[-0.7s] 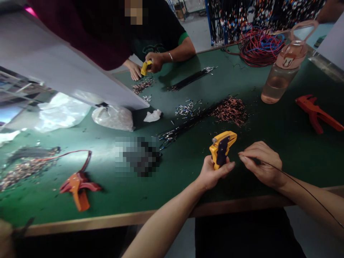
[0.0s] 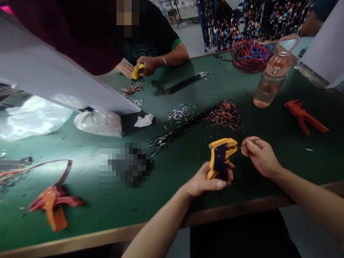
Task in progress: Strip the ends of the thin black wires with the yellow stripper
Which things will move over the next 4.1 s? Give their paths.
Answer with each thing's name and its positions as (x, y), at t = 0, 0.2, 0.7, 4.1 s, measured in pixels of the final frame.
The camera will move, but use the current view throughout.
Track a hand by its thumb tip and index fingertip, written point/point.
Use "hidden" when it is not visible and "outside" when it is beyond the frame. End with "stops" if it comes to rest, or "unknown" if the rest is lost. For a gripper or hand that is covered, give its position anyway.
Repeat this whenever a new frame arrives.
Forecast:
thin black wire: (253, 145) (251, 145) (250, 145) (243, 148)
left hand: (223, 187)/(232, 169) (224, 187)/(233, 170) (230, 184)/(230, 176) unknown
right hand: (244, 142)/(243, 146) (242, 142)/(241, 146) (241, 144)/(240, 148) (223, 151)/(221, 147)

